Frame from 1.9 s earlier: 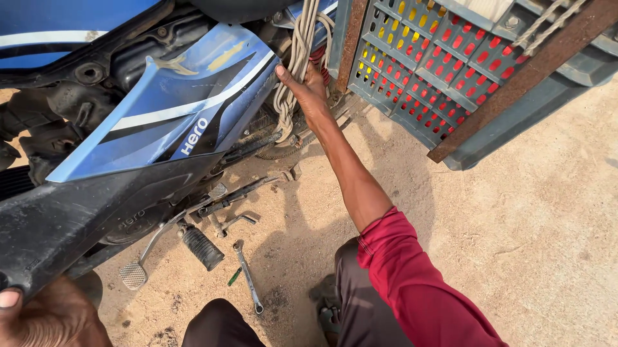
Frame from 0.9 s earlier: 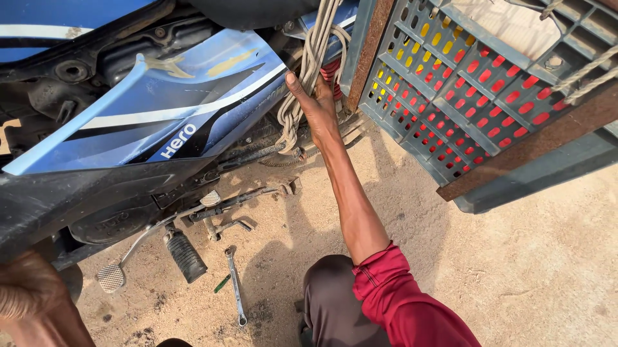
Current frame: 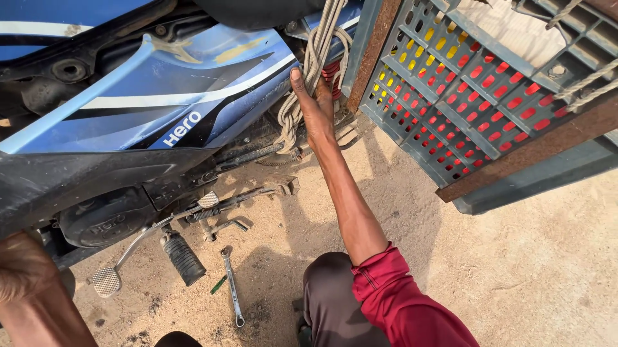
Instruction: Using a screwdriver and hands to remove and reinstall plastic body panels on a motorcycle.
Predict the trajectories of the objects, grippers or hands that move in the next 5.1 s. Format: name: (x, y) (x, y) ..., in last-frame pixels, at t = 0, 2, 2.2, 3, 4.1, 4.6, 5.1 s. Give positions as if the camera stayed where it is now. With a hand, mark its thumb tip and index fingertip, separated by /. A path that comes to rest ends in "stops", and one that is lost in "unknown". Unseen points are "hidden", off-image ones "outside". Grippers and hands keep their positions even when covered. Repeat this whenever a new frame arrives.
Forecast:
blue and black Hero side panel: (116, 140) (43, 147) (108, 146) (86, 143) (134, 147) (131, 143) (128, 139)
beige rope bundle: (309, 72) hidden hidden (293, 85) (312, 80) (317, 97) (317, 97)

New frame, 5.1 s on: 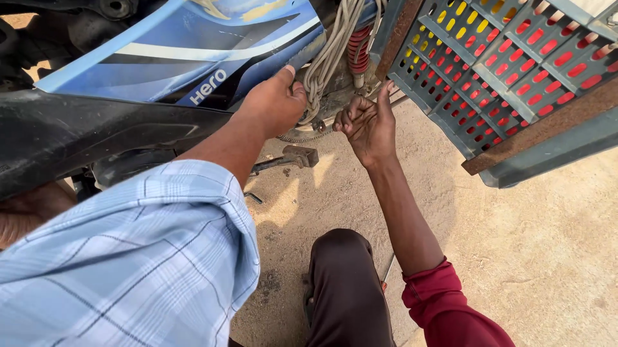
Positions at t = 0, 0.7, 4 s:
blue and black Hero side panel: (140, 94) (132, 112) (138, 150)
beige rope bundle: (328, 56) (317, 66) (268, 60)
left hand: (300, 90)/(292, 89) (80, 199)/(102, 195) unknown
right hand: (398, 85)/(359, 119) (338, 35)/(332, 24) (201, 114)/(199, 106)

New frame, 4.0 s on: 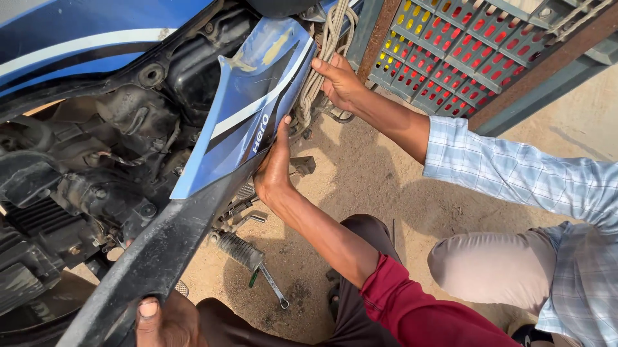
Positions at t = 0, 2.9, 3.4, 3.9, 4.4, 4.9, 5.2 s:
blue and black Hero side panel: (217, 169) (193, 141) (188, 136) (180, 127) (191, 125) (197, 125) (184, 132)
beige rope bundle: (319, 67) (319, 67) (311, 65) (302, 70) (309, 63) (306, 70) (300, 71)
right hand: (285, 120)/(258, 118) (307, 70)/(308, 52) (340, 17)/(344, 22) (329, 49)/(324, 34) (290, 90)/(297, 91) (329, 38)/outside (327, 40)/(331, 20)

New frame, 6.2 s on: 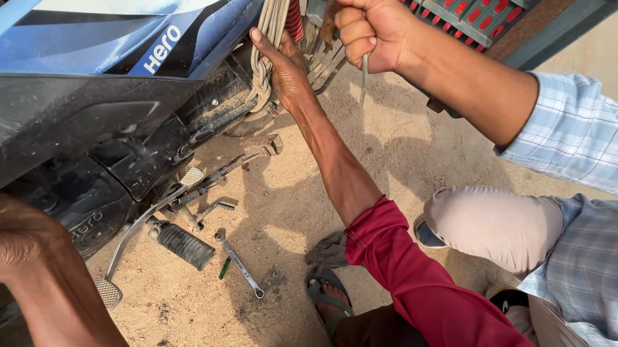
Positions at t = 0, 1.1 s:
blue and black Hero side panel: (87, 69) (132, 90)
beige rope bundle: (266, 46) (284, 57)
left hand: outside (6, 221)/(18, 216)
right hand: (257, 39)/(258, 25) (313, 82)/(306, 72)

